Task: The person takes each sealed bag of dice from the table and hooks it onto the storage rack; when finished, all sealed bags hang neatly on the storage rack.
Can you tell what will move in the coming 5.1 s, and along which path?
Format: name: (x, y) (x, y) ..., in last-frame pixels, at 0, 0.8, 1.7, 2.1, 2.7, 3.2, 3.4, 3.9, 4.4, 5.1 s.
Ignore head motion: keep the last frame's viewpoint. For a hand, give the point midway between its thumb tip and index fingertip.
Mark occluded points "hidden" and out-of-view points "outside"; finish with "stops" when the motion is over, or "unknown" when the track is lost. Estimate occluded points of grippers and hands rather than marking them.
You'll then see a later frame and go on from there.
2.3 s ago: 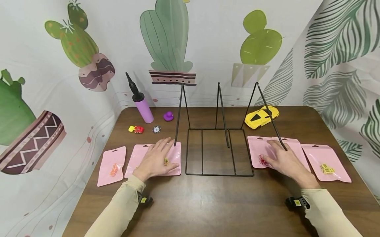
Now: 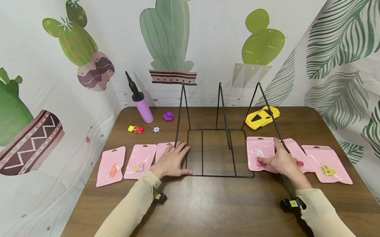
pink bag of red dice: (262, 153) (261, 152) (263, 153) (267, 155) (275, 167) (282, 179) (286, 178) (290, 168) (286, 163) (270, 133)
right hand: (269, 149) (267, 147) (272, 147) (276, 150) (288, 162) (296, 174) (303, 174) (306, 165) (302, 158) (283, 126)

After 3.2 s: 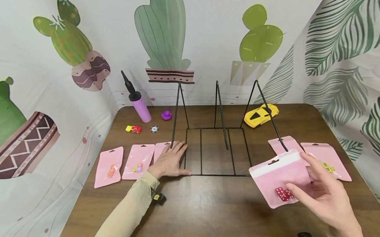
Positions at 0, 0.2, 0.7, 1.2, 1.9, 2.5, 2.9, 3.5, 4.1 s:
pink bag of red dice: (281, 178) (285, 178) (289, 168) (285, 162) (269, 132) (257, 110) (254, 105) (254, 103) (256, 101)
right hand: (295, 173) (302, 174) (305, 164) (302, 157) (282, 125) (270, 103) (266, 96) (265, 95) (266, 106)

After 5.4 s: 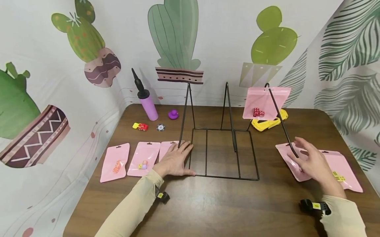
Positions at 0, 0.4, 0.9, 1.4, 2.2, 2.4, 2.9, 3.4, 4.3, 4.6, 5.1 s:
pink bag of red dice: (298, 161) (298, 161) (298, 161) (298, 162) (298, 161) (298, 161) (299, 161) (302, 159) (310, 162) (309, 168) (313, 176)
right hand: (293, 146) (295, 150) (296, 154) (297, 157) (305, 155) (306, 155) (304, 153) (306, 151) (306, 152) (308, 153) (308, 158)

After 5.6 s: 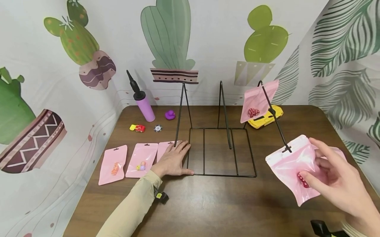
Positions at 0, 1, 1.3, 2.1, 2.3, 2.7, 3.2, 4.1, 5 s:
pink bag of red dice: (295, 169) (303, 177) (301, 167) (298, 166) (295, 165) (293, 162) (274, 133) (261, 110) (261, 108)
right hand: (309, 161) (318, 167) (317, 157) (312, 156) (308, 154) (305, 150) (285, 121) (270, 99) (283, 118)

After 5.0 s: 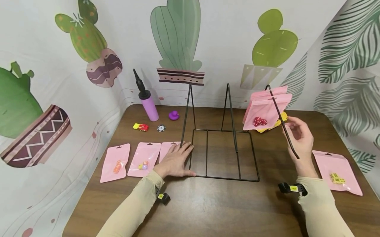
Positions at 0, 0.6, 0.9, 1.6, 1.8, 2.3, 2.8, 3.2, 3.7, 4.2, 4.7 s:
pink bag of yellow dice: (337, 172) (337, 172) (337, 172) (337, 172) (337, 172) (334, 171) (334, 170) (334, 169) (332, 169) (331, 167) (321, 164)
right hand: (289, 122) (310, 137) (317, 143) (334, 155) (336, 158) (339, 164) (344, 167) (345, 169) (342, 168) (340, 165) (329, 158)

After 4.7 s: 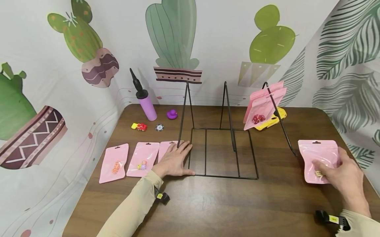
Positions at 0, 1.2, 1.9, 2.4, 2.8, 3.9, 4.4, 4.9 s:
pink bag of yellow dice: (319, 161) (269, 165) (252, 167) (248, 166) (244, 162) (228, 124) (224, 105) (225, 102)
right hand: (327, 155) (276, 158) (262, 162) (259, 161) (254, 157) (235, 115) (232, 98) (231, 105)

